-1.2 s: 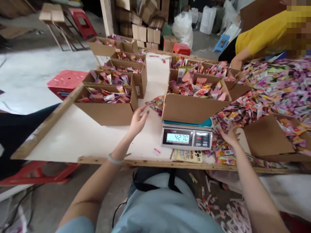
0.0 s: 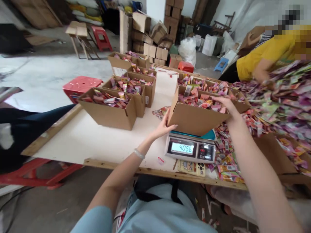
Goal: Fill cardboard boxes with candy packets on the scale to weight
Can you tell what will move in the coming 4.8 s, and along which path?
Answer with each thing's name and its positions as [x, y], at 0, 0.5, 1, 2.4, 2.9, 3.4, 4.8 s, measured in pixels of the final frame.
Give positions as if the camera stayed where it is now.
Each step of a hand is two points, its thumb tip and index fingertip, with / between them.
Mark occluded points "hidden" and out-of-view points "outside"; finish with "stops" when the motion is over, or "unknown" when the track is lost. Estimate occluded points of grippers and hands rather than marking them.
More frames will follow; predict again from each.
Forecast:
open cardboard box full of candy packets: [199, 113] [104, 130] [99, 127] [144, 122] stops
open cardboard box partly filled with candy packets: [283, 159] [283, 159] hidden [284, 160] [285, 137] [201, 108] [195, 107]
right hand: [212, 91]/[208, 96] [123, 115]/[132, 106] [128, 117]/[124, 109] [281, 176]/[280, 182] [286, 166]/[290, 169] [222, 113]/[229, 101] [197, 99]/[194, 97]

